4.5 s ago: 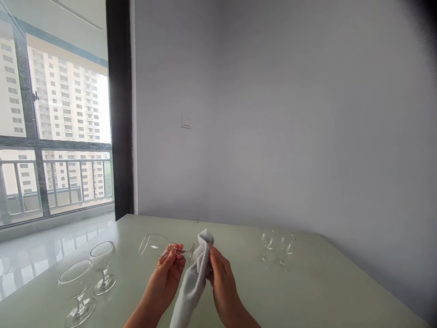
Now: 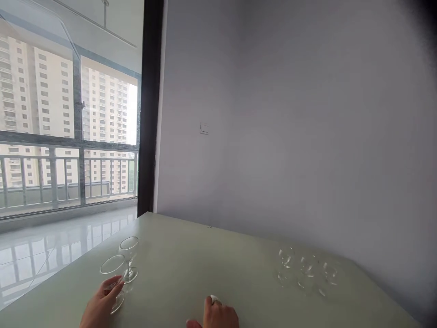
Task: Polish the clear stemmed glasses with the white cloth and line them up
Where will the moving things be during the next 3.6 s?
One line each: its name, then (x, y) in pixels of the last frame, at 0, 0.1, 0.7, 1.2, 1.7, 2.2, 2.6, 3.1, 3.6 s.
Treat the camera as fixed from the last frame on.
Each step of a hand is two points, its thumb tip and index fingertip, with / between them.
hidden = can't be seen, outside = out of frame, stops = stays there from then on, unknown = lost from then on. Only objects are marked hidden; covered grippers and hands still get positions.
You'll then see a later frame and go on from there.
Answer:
white cloth: hidden (213, 298) (249, 281) (227, 268) (232, 290) (247, 288) (241, 304) (246, 298) (247, 299)
clear stemmed glass: hidden (118, 285) (217, 254) (219, 266) (230, 275) (239, 283) (234, 302) (235, 295) (238, 290)

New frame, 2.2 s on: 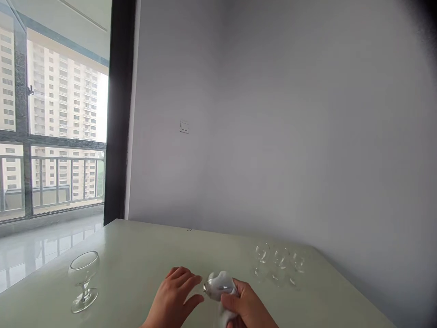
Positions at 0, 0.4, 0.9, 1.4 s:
white cloth: (223, 292) (216, 311) (221, 304) (222, 305)
clear stemmed glass: (215, 288) (209, 310) (210, 302) (214, 295)
left hand: (201, 295)/(204, 287) (205, 309)/(201, 316) (202, 309)/(200, 313) (206, 302)/(204, 298)
right hand: (217, 298)/(214, 293) outside/(222, 319) outside/(213, 311) (218, 297)/(215, 298)

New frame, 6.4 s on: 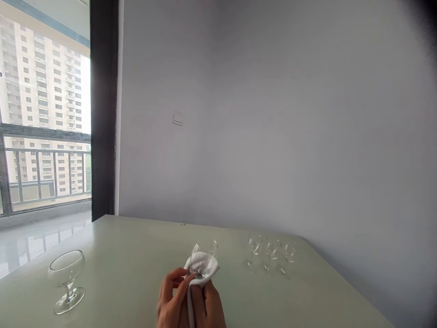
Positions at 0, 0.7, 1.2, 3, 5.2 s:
white cloth: (200, 273) (196, 302) (211, 302) (189, 302) (173, 303)
clear stemmed glass: (203, 260) (182, 275) (184, 272) (160, 262) (307, 262)
left hand: (192, 293)/(196, 282) (189, 284)/(193, 260) (194, 284)/(190, 259) (177, 263)/(173, 253) (203, 315)/(210, 314)
right hand: (194, 283)/(187, 281) (193, 284)/(186, 304) (197, 273)/(185, 295) (194, 280)/(181, 300) (305, 273)/(306, 279)

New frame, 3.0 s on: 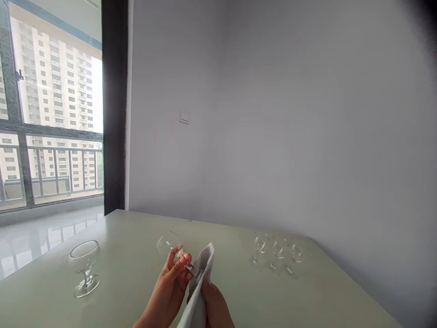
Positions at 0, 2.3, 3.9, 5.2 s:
white cloth: (197, 293) (182, 294) hidden (194, 293)
clear stemmed glass: (174, 251) (316, 262) stops
clear stemmed glass: (85, 265) (85, 265) (155, 255) (198, 275)
left hand: (185, 256)/(182, 247) (210, 307)/(217, 307) (158, 262)/(157, 263) (188, 274)/(195, 257)
right hand: (202, 273)/(189, 291) (314, 273)/(314, 279) unknown

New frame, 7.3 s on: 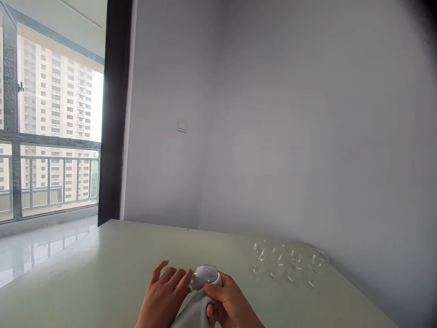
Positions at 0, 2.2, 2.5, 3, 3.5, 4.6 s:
white cloth: (197, 304) (188, 282) (206, 265) (193, 283) hidden (190, 291)
clear stemmed glass: (203, 278) (201, 272) (200, 273) (193, 266) (189, 268) (180, 260)
left hand: (184, 280)/(193, 275) (196, 283)/(207, 297) (195, 282)/(200, 306) (180, 275)/(191, 286) (190, 275)/(193, 264) (183, 267)/(188, 262)
right hand: (204, 283)/(201, 278) (214, 264)/(208, 290) (208, 276)/(205, 262) (187, 303)/(179, 299) unknown

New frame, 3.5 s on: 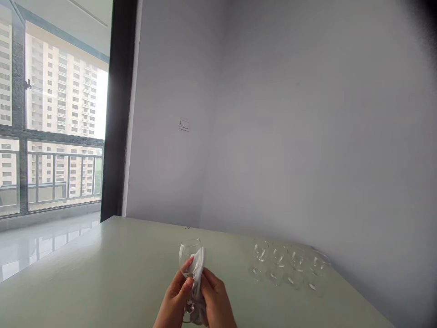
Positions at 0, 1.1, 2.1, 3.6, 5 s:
white cloth: hidden (189, 288) (187, 307) (171, 319) (171, 319)
clear stemmed glass: (190, 266) (180, 257) (159, 259) (177, 259) (242, 252)
left hand: (190, 273)/(194, 262) (183, 265)/(188, 260) (173, 264)/(171, 256) (195, 277)/(188, 267) unknown

